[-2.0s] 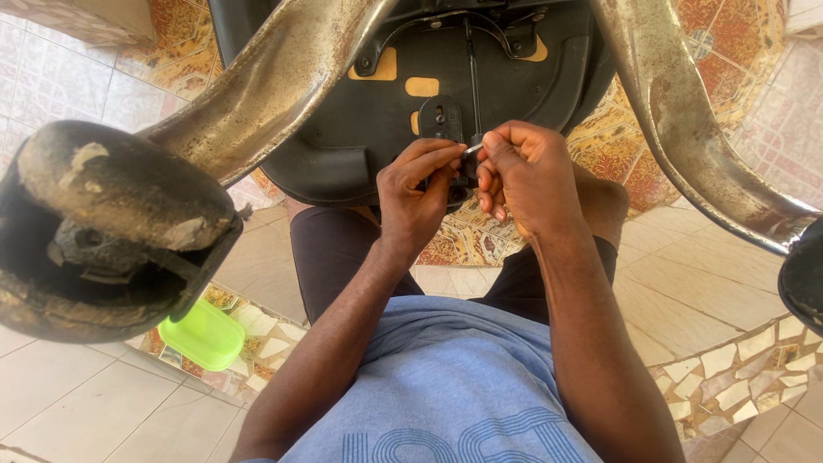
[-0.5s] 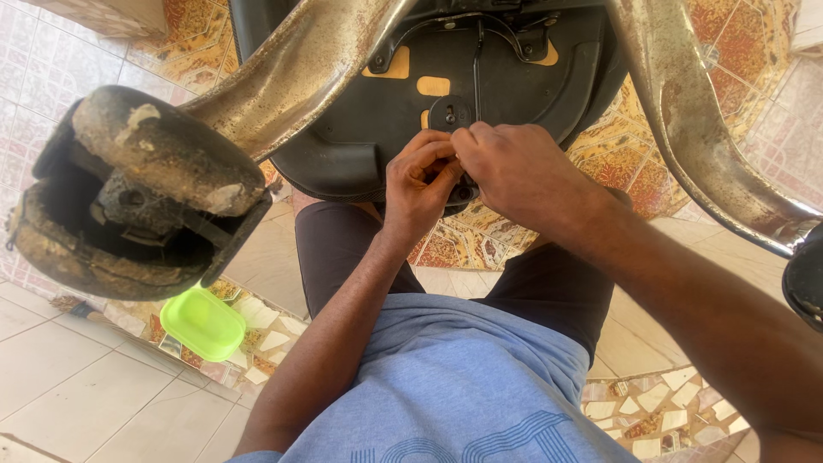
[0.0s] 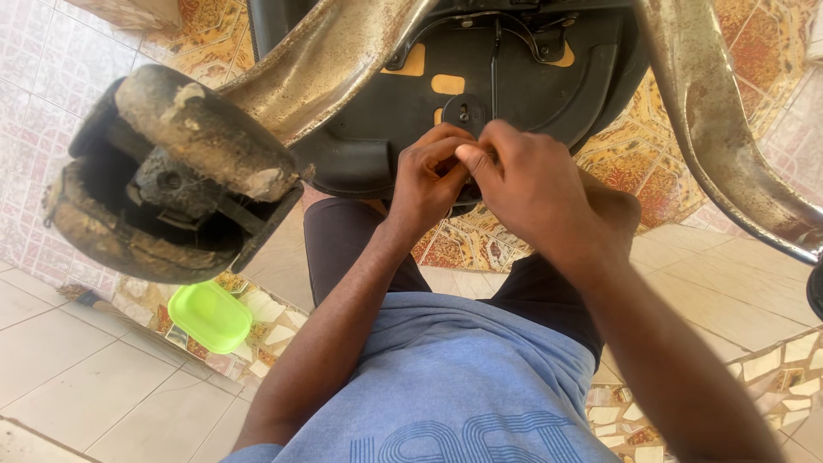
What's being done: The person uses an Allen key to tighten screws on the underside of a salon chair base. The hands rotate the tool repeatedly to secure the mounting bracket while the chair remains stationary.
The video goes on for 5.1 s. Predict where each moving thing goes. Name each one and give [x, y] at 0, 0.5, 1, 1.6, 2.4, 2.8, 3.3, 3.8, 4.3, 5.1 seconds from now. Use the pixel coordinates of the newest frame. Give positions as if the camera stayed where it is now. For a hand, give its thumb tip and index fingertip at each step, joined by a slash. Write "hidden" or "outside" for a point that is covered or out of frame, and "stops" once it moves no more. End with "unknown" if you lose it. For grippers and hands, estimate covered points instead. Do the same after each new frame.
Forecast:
silver Allen key: hidden [486, 151] [482, 157] [478, 154] [491, 145] [502, 137] [503, 141] [487, 135] [484, 141] [479, 152]
left hand: [474, 160]/[477, 152] [472, 152]/[473, 149] [471, 160]/[474, 152] [449, 159]/[454, 141] [451, 161]/[459, 145] [451, 161]/[456, 144] [450, 161]/[457, 142] [449, 161]/[456, 143] [452, 161]/[457, 143] [446, 156]/[458, 144]
right hand: [460, 148]/[487, 158] [466, 143]/[451, 178] [464, 159]/[461, 188] [492, 169]/[513, 164] [499, 150]/[517, 133] [483, 143]/[504, 184] [472, 128]/[496, 180] [472, 137]/[492, 156] [482, 164]/[484, 150] [451, 150]/[467, 199]

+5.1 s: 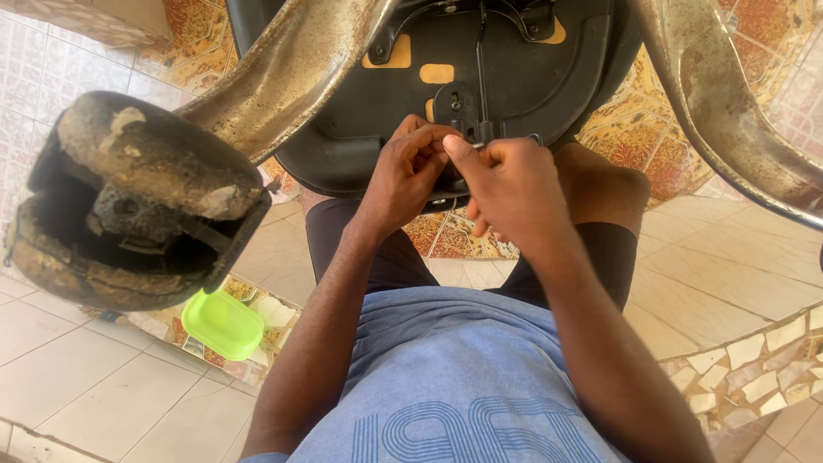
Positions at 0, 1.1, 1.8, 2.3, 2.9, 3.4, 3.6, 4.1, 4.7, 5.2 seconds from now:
silver Allen key: [477, 145] [473, 146] [490, 137] [504, 131] [486, 137] [471, 141] [466, 143] [474, 143] stops
left hand: [445, 152]/[456, 139] [439, 154]/[456, 131] [444, 152]/[459, 130] [442, 149]/[450, 110] [422, 147]/[392, 77] [424, 147]/[398, 76] [422, 147]/[404, 77] [423, 151]/[413, 79] [428, 153]/[422, 84] [432, 154]/[430, 88]
right hand: [449, 146]/[468, 194] [508, 173]/[510, 170] [503, 129]/[531, 124] [478, 123]/[493, 167] [473, 137]/[496, 140] [483, 158]/[485, 139] [478, 156]/[490, 133] [444, 140]/[464, 192] [462, 149]/[461, 181] [493, 161]/[514, 176]

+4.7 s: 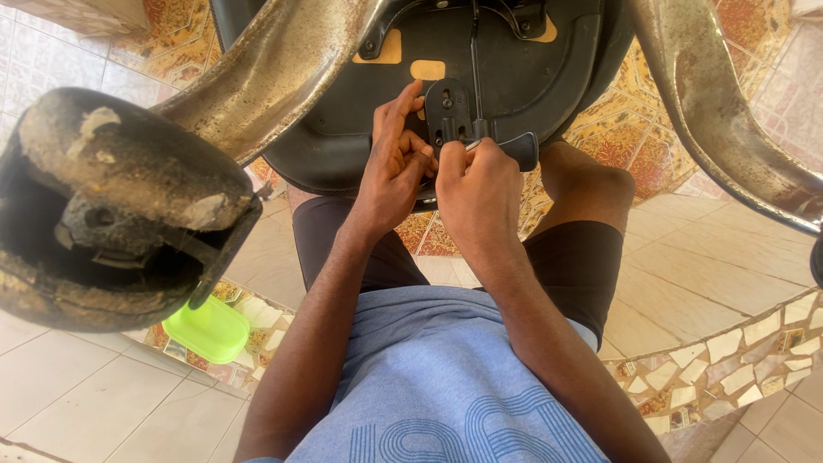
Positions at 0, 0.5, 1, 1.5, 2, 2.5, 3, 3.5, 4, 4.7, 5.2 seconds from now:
silver Allen key: [472, 147] [473, 144] [481, 140] [490, 136] [495, 133] [487, 130] [474, 134] [460, 137] [466, 140] [478, 145] [483, 141]
left hand: [421, 152]/[416, 82] [426, 152]/[424, 85] [431, 151]/[436, 95] [431, 152]/[440, 103] [433, 153]/[441, 103] [432, 153]/[441, 103] [431, 152]/[440, 103] [433, 152]/[439, 103] [436, 152]/[441, 119] stops
right hand: [456, 148]/[455, 180] [487, 160]/[508, 175] [496, 154]/[500, 144] [484, 146]/[509, 174] [465, 122]/[477, 169] [472, 126]/[484, 154] [479, 148]/[486, 137] [479, 148]/[500, 122] [438, 140]/[457, 185] [467, 153]/[486, 160] [505, 157]/[505, 139]

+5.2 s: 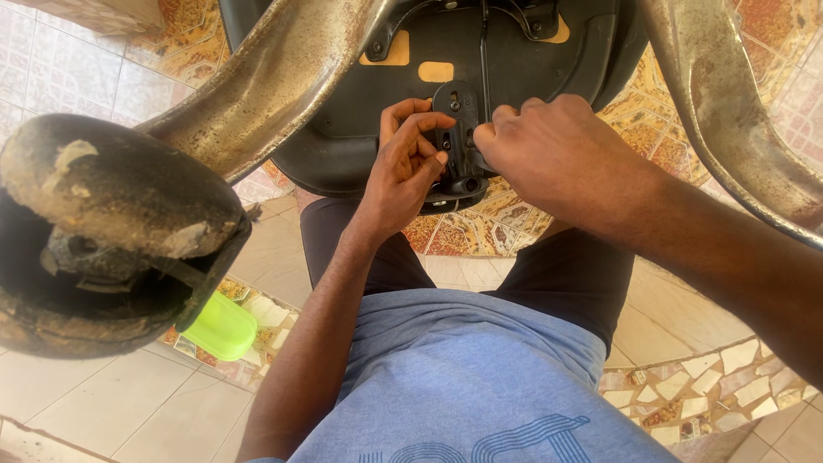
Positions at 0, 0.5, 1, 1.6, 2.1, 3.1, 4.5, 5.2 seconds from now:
silver Allen key: [494, 146] [500, 142] [505, 134] hidden hidden [485, 147] [485, 144] [508, 136]
left hand: [441, 158]/[450, 124] [441, 159]/[452, 126] [442, 158]/[451, 125] [442, 156]/[431, 90] [438, 155]/[415, 79] [440, 160]/[433, 88] [439, 158]/[441, 101] [442, 159]/[445, 102]
right hand: [517, 162]/[517, 144] [530, 133]/[544, 130] [477, 122]/[490, 160] [476, 143]/[497, 149] [498, 165]/[497, 149] [458, 140]/[457, 189] [512, 145]/[518, 137] [480, 130]/[494, 173]

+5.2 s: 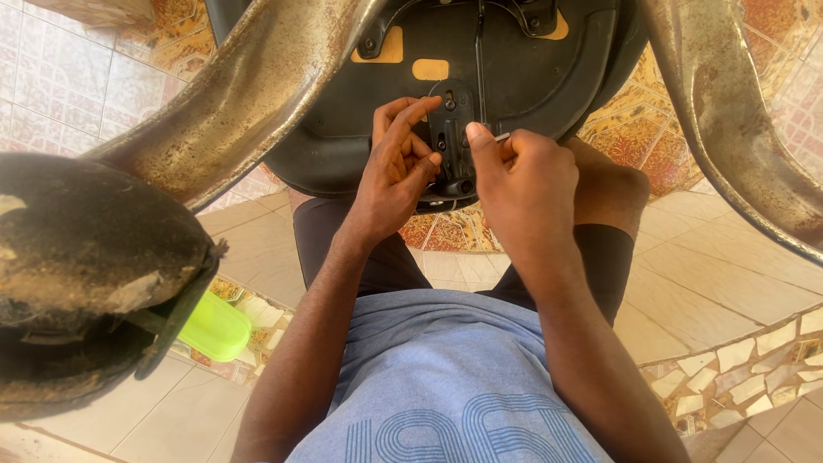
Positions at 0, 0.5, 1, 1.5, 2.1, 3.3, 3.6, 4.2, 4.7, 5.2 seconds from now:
silver Allen key: [502, 136] [497, 136] [478, 142] [459, 148] [482, 158] [478, 158] [474, 150] [495, 150] [497, 152] [505, 143]
left hand: [434, 159]/[436, 100] [435, 157]/[436, 98] [432, 156]/[436, 95] [433, 153]/[437, 100] [478, 157]/[451, 163] [448, 163]/[437, 125] [445, 166]/[436, 126] [448, 165]/[437, 126] [465, 157]/[466, 146] [468, 150]/[465, 148]
right hand: [472, 131]/[487, 175] [473, 133]/[487, 166] [475, 144]/[485, 141] [493, 152]/[486, 138] [486, 166]/[490, 160] [466, 168]/[487, 172] [494, 175]/[497, 159] [520, 147]/[527, 115] [470, 154]/[473, 195] [480, 126]/[456, 179]

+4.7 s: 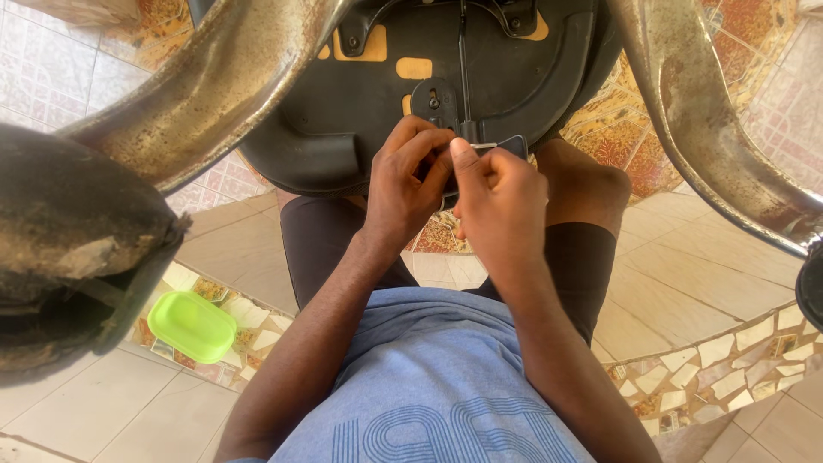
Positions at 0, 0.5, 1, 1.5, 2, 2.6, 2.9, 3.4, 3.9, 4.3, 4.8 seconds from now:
silver Allen key: [484, 145] [491, 137] [485, 126] [445, 124] [452, 131] [440, 133] [451, 145] [458, 149] [461, 152] [456, 142] [479, 135]
left hand: [452, 151]/[453, 141] [455, 144]/[452, 143] [453, 145]/[451, 145] [450, 144]/[448, 137] [449, 143]/[450, 136] [447, 148]/[449, 133] [430, 157]/[431, 117] [412, 163]/[413, 141] [423, 169]/[416, 134] stops
right hand: [457, 148]/[461, 189] [466, 120]/[443, 173] [469, 131]/[475, 168] [470, 162]/[487, 148] [445, 138]/[454, 130] [475, 156]/[461, 157] [465, 148]/[461, 126] [427, 142]/[461, 174] [441, 151]/[457, 175] [487, 165]/[479, 144] [503, 135]/[503, 115]

